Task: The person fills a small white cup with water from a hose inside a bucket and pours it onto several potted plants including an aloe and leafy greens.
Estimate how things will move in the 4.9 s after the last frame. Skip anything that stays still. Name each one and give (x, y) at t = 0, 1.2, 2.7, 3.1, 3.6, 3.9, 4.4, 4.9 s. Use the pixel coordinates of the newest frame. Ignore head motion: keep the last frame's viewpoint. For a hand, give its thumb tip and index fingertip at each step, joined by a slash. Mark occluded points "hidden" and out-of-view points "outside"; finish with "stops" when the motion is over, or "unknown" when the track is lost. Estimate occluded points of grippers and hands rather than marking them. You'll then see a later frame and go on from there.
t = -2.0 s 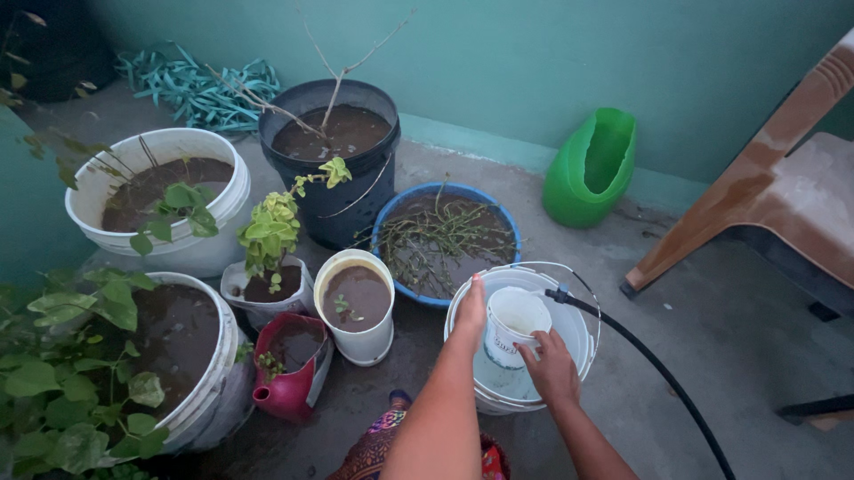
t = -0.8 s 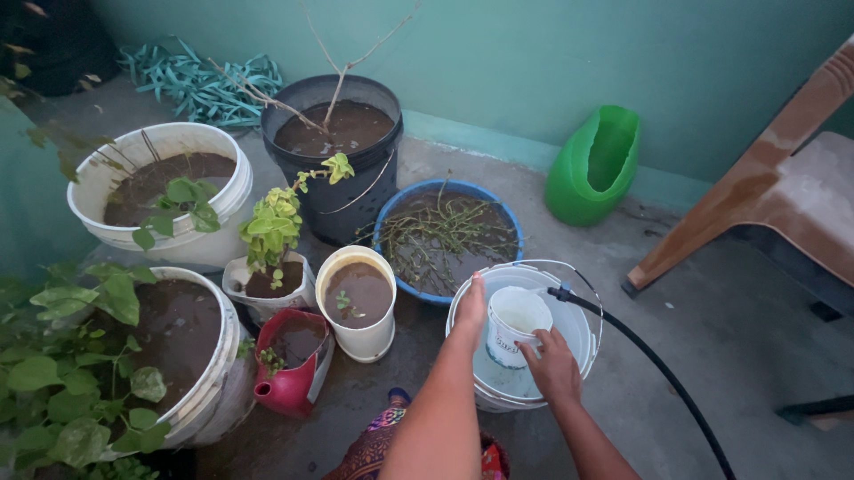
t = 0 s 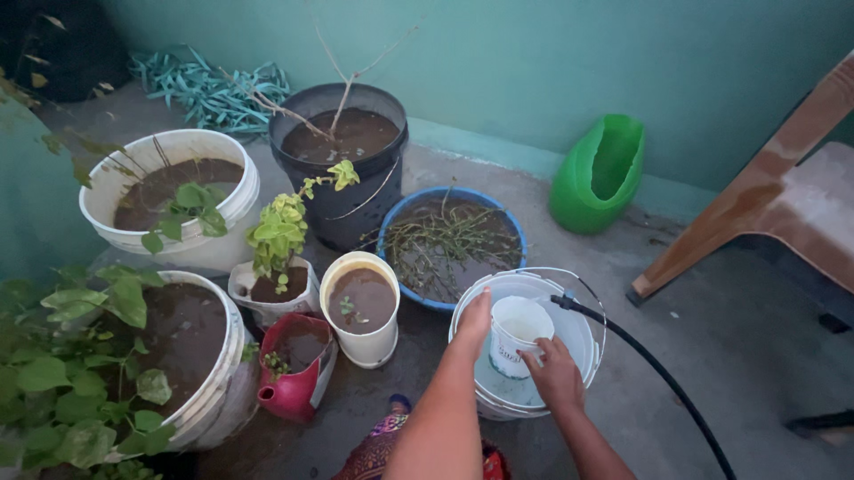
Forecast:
small white plastic curd cup: (519, 337) (518, 342) (511, 354) (468, 317) (16, 401) outside outside outside
left hand: (486, 290)/(496, 297) (483, 297)/(487, 303) (188, 320)/(189, 287) (66, 427)/(64, 398) outside outside (31, 453)/outside outside
right hand: (521, 354)/(536, 343) (521, 359)/(535, 348) (524, 376)/(537, 361) (490, 350)/(507, 314) (72, 423)/(94, 369) (4, 461)/(2, 407) (23, 466)/outside (151, 323)/(133, 331)

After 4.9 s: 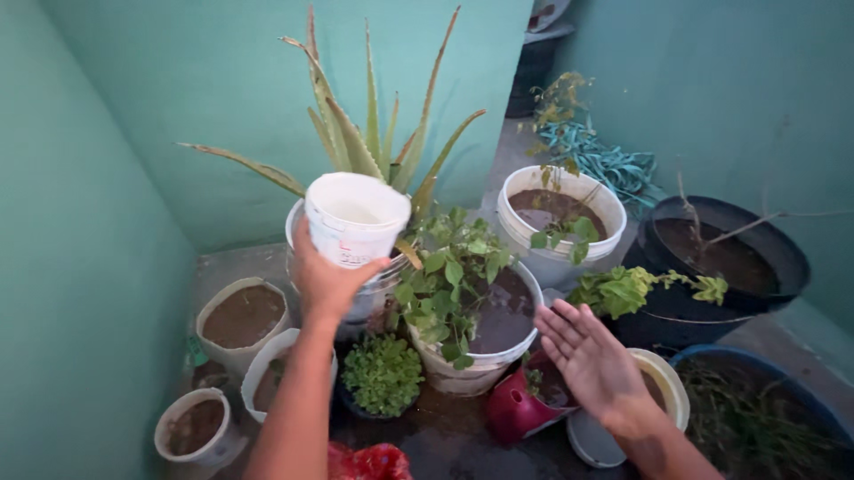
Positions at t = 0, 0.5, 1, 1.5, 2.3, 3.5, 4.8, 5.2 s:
left hand: (385, 263)/(309, 213) (366, 265)/(311, 214) (372, 263)/(317, 210) (380, 260)/(325, 208) (377, 259)/(321, 207) (380, 259)/(328, 205) stops
right hand: (583, 311)/(552, 302) (618, 314)/(583, 313) (636, 330)/(599, 326) (575, 284)/(523, 276) (721, 171)/(647, 158) (660, 176)/(609, 175) (673, 181)/(630, 184) (676, 182)/(633, 185)

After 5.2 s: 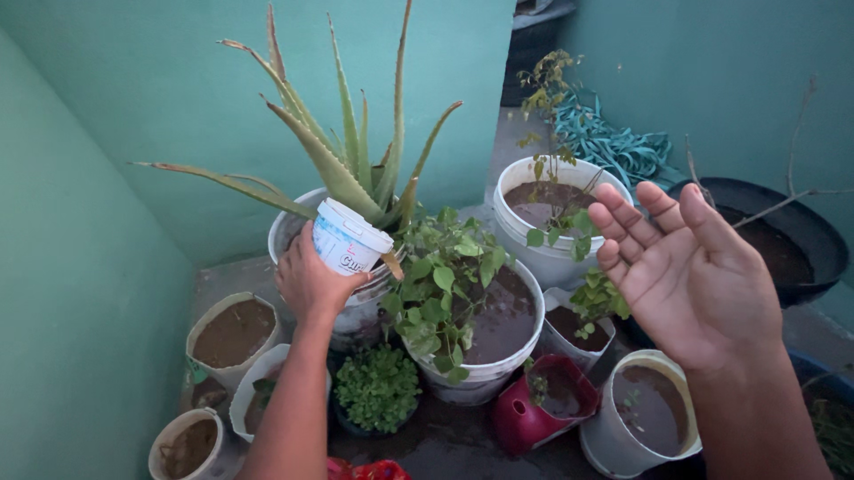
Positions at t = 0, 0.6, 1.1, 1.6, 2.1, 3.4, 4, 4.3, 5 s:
right hand: (699, 187)/(644, 193) (705, 190)/(650, 197) (699, 192)/(650, 198) (701, 192)/(650, 199) (701, 194)/(650, 201) (651, 202)/(611, 211) (530, 284)/(503, 277) (495, 261)/(461, 252) (502, 299)/(462, 283)

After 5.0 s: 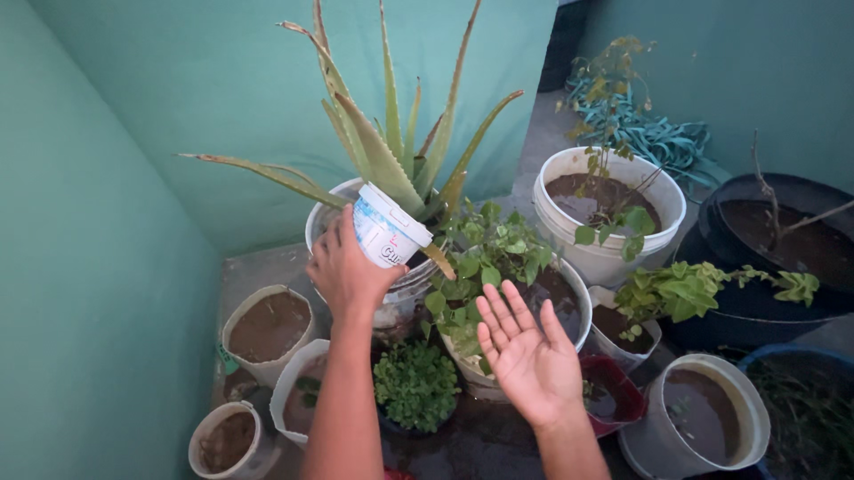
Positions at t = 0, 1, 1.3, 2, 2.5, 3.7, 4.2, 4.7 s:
small white plastic curd cup: (388, 228) (392, 229) (394, 229) (392, 230) (394, 232) (393, 231) (383, 230) (284, 251)
left hand: (403, 272)/(347, 208) (407, 274)/(352, 209) (407, 275)/(353, 209) (407, 278)/(353, 210) (407, 279)/(353, 211) (410, 279)/(352, 209) (405, 270)/(341, 209) (315, 274)/(240, 236)
right hand: (549, 302)/(504, 283) (556, 307)/(517, 289) (557, 307)/(520, 290) (559, 308)/(524, 295) (566, 309)/(534, 298) (572, 312)/(549, 306) (571, 314)/(549, 308) (544, 316)/(551, 306)

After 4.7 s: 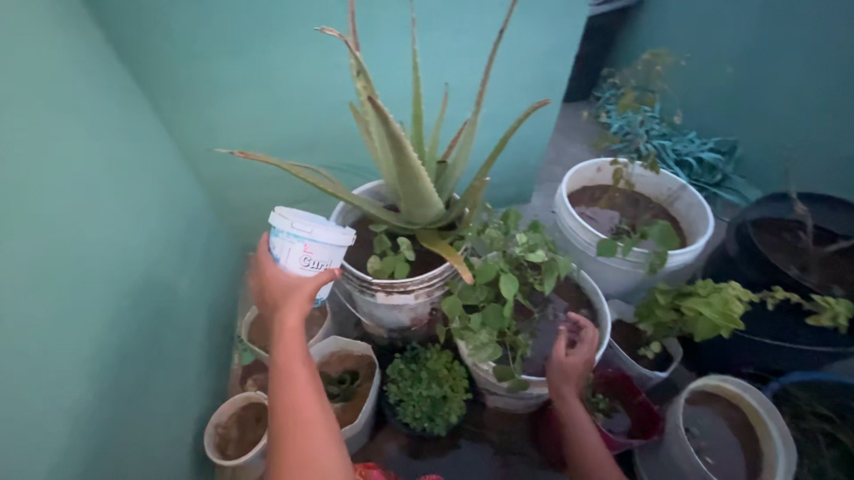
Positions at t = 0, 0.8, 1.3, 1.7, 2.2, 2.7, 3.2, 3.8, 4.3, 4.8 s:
small white plastic curd cup: (307, 249) (337, 246) (344, 248) stops
left hand: (336, 273)/(266, 233) (357, 281)/(300, 234) (357, 289)/(305, 232) (352, 288)/(309, 232) (352, 291)/(307, 231) (353, 292)/(307, 233) (352, 292)/(308, 231) stops
right hand: (563, 327)/(570, 317) (565, 339)/(564, 321) (566, 339)/(562, 326) (566, 341)/(558, 331) stops

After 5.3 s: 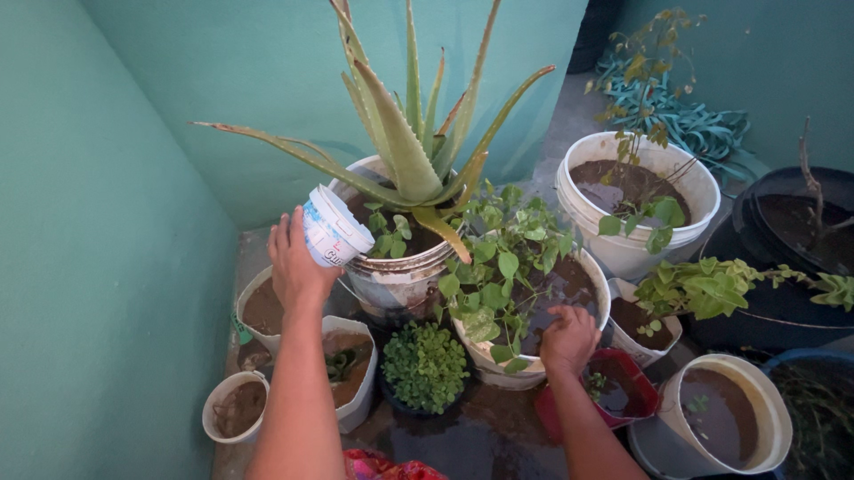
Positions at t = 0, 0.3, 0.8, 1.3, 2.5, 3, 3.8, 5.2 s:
small white plastic curd cup: (335, 227) (335, 228) (335, 228) (334, 229) (310, 172) (315, 167) (335, 150) (340, 151)
left hand: (343, 273)/(298, 209) (343, 273)/(298, 209) (342, 274)/(297, 210) (343, 276)/(297, 210) (327, 222)/(246, 154) (330, 217)/(270, 149) (352, 204)/(289, 134) (357, 202)/(292, 137)

